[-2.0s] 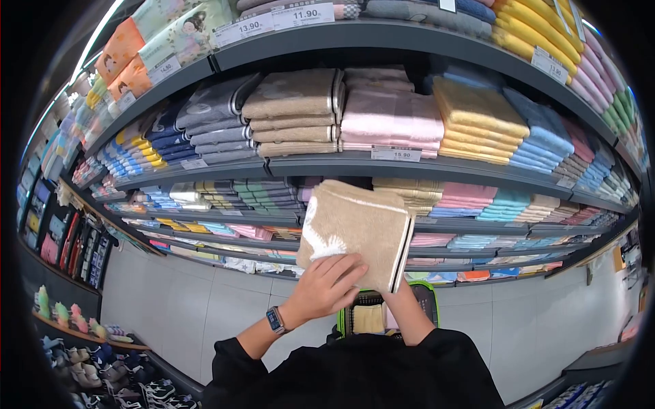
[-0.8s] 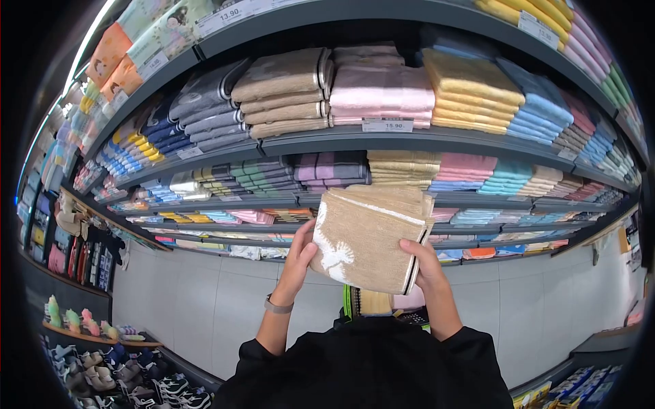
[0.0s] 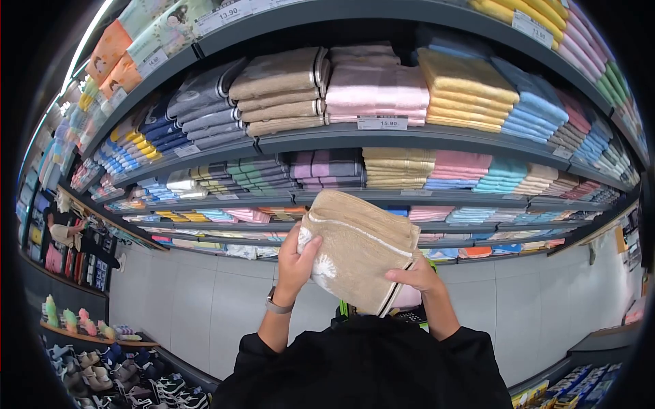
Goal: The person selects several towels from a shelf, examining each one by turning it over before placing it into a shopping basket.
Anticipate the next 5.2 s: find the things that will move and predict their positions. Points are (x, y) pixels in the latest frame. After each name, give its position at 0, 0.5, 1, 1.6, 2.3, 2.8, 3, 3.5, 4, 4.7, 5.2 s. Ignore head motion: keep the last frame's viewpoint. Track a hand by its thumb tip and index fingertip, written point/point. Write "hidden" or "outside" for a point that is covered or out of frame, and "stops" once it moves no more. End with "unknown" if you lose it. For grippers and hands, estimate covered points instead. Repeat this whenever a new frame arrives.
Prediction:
beige towel with white bird: (358, 252) (378, 229) (369, 234) (347, 265) (353, 246) (362, 250) (361, 253) (386, 266) (402, 273) (379, 289) (334, 293)
left hand: (320, 241)/(319, 227) (300, 229)/(311, 217) (315, 265)/(332, 244) (313, 252)/(309, 226) (331, 245)/(319, 227) (337, 264)/(328, 243) (334, 272)/(327, 247) (363, 271)/(366, 235) (377, 281)/(372, 265) (353, 297)/(347, 282) (310, 297)/(304, 278)
right hand: (387, 273)/(386, 232) (426, 226)/(407, 213) (415, 229)/(397, 217) (409, 255)/(378, 236) (368, 260)/(371, 237) (390, 250)/(385, 234) (386, 260)/(384, 237) (400, 262)/(389, 244) (450, 271)/(420, 277) (414, 292)/(407, 275) (355, 301)/(360, 275)

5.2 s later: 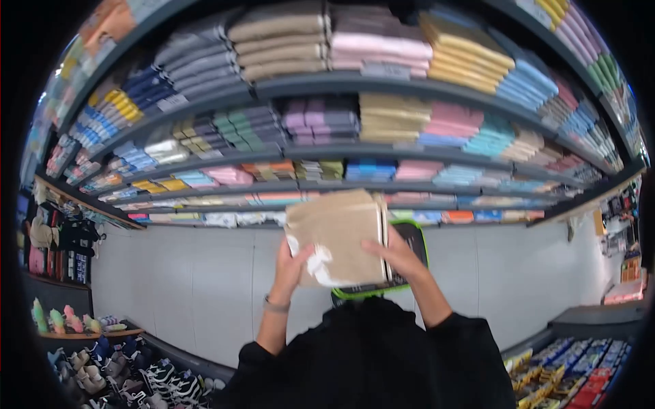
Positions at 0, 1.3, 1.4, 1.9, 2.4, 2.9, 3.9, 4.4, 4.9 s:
beige towel with white bird: (338, 239) (359, 235) (363, 239) (365, 239) (364, 230) (363, 236) (361, 225) (370, 246) (372, 253)
left hand: (311, 246)/(302, 227) (352, 243)/(344, 224) (358, 243)/(349, 225) unknown
right hand: (364, 244)/(365, 219) (407, 237)/(404, 225) (411, 238)/(408, 222) (421, 236)/(414, 223) (420, 230)/(413, 219) (410, 233)/(406, 219) (417, 212)/(411, 208) (412, 233)/(408, 225) (414, 243)/(409, 234)

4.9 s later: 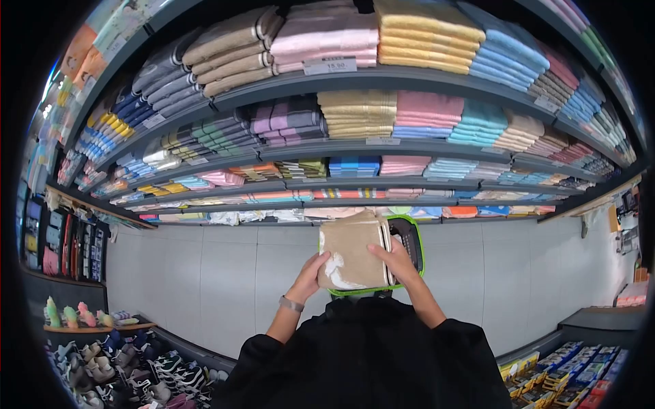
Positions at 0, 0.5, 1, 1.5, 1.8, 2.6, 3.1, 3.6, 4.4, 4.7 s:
beige towel with white bird: (355, 252) (360, 241) (339, 258) (352, 257) (354, 255) (270, 262) stops
black shopping basket with green rim: (372, 257) (372, 257) (372, 257) (372, 257) (372, 257) (356, 259) (318, 258) (294, 255) (285, 261) (285, 261)
left hand: (327, 253)/(335, 251) (344, 250)/(343, 240) (337, 253)/(333, 248) (348, 256)/(346, 253) (349, 256)/(348, 249) (318, 269)/(311, 259) (274, 277)/(271, 277) (257, 268)/(254, 263) (231, 237)/(235, 239) (143, 119)/(139, 108)
right hand: (371, 246)/(371, 236) (381, 230)/(380, 224) (408, 289)/(403, 290) (402, 286)/(403, 285) (403, 282)/(403, 283) (382, 279)/(378, 284) (338, 283)/(335, 286) (307, 298)/(307, 300) (344, 283)/(345, 285) (345, 268)/(346, 270)

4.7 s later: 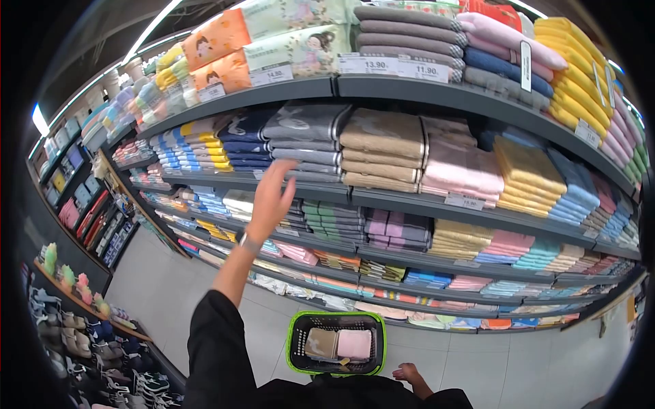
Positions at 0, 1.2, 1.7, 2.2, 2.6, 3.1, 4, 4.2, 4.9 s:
gray towel with white bird: (305, 122) (300, 242) (314, 286) (319, 307) (335, 321) (359, 330) (329, 305) (323, 307) (316, 326)
white towel tag: hidden (268, 134) (268, 134) (268, 134) (268, 134) (283, 127) (292, 130) stops
left hand: (293, 181)/(294, 167) (275, 268)/(285, 251) (261, 287)/(259, 266) (281, 304)/(289, 286) (279, 209)/(283, 199) (294, 135)/(288, 131) (296, 295)/(299, 278) (292, 293)/(294, 279) (284, 302)/(286, 283)
right hand: (399, 365)/(397, 367) (334, 237)/(299, 229) (355, 289)/(331, 277) (350, 328)/(340, 309) (371, 334)/(360, 318) (402, 344)/(389, 327) (358, 326)/(356, 305) (343, 324)/(354, 302) (330, 332)/(335, 314)

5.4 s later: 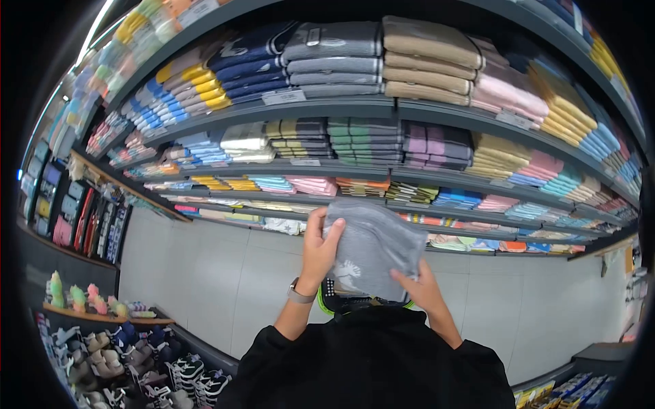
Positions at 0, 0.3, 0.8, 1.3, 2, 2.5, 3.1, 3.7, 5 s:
gray towel with white bird: (374, 251) (404, 228) (392, 231) (380, 234) (383, 243) (383, 248) (380, 253) (405, 277) (350, 289)
left hand: (339, 221)/(330, 208) (324, 238)/(348, 226) (364, 262)/(364, 250) (357, 253)/(361, 243) (345, 251)/(344, 229) (341, 261)/(342, 241) (360, 254)/(359, 233) (404, 280)/(401, 256) (299, 305)/(302, 289)
right hand: (390, 277)/(395, 247) (438, 242)/(427, 231) (423, 242)/(404, 232) (408, 246)/(388, 239) (412, 259)/(411, 238) (418, 256)/(414, 240) (423, 248)/(415, 238) (453, 274)/(442, 257) (353, 280)/(348, 274)

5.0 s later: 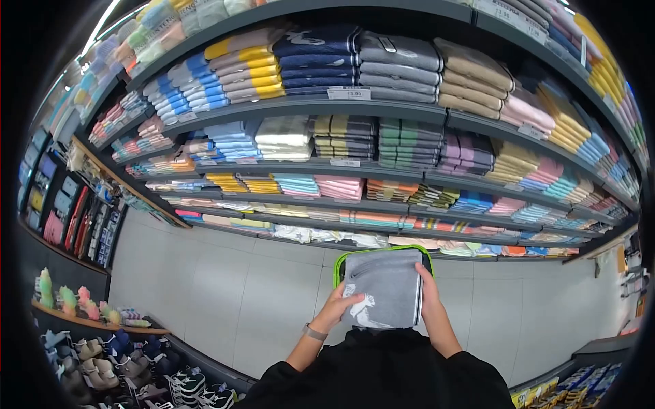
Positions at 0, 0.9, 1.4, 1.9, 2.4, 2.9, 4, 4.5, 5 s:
gray towel with white bird: (383, 288) (401, 283) (413, 265) (318, 254) stops
navy towel with white bird: (317, 40) hidden hidden hidden hidden hidden (322, 38) (316, 67) (327, 182)
black shopping basket with green rim: (384, 279) (384, 279) (400, 270) (380, 270) (340, 262) (301, 254) stops
left hand: (362, 296)/(361, 280) (378, 296)/(375, 290) (397, 275)/(395, 273) (369, 314)/(372, 305) (320, 299)/(326, 295) (303, 297)/(309, 292) (330, 46)/(337, 30) (297, 76)/(307, 57) (261, 175)/(260, 153)
right hand: (416, 265)/(406, 263) (451, 316)/(445, 317) (430, 290)/(437, 287) (413, 293)/(418, 295) (372, 295)/(379, 299) (370, 317)/(368, 323) (377, 257)/(374, 259) (335, 117)/(310, 115) (340, 142)/(319, 138)

